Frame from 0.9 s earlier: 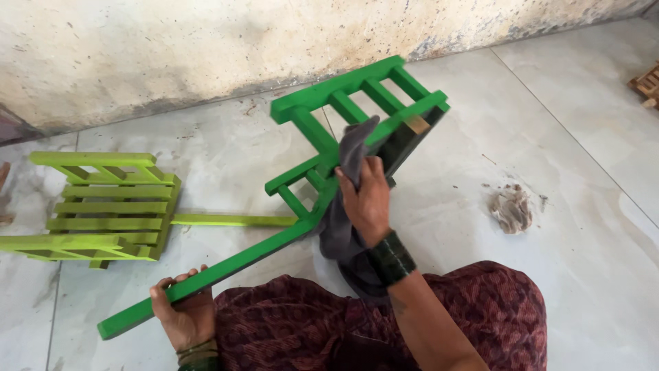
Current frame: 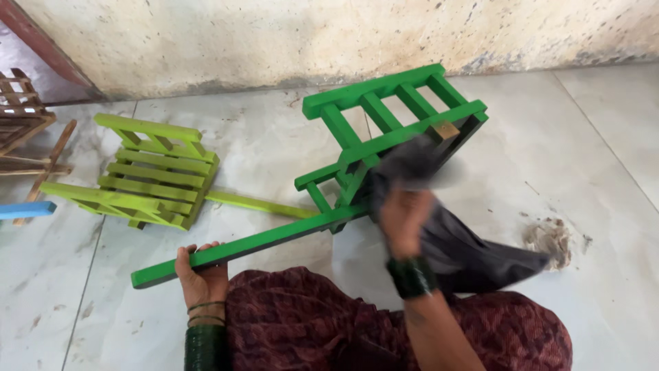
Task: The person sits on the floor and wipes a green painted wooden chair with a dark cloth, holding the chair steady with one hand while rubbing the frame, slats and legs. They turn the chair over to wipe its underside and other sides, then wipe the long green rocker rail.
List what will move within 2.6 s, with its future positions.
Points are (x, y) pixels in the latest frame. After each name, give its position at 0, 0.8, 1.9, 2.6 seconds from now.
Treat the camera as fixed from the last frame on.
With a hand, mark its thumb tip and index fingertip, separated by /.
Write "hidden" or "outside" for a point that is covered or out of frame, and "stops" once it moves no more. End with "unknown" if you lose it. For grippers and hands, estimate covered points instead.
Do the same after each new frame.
dark grey cloth: (443, 222) (391, 232) (391, 233) (375, 249)
right hand: (407, 191)/(413, 168) (419, 200)/(418, 188) (355, 222)/(368, 209) (336, 233)/(342, 222)

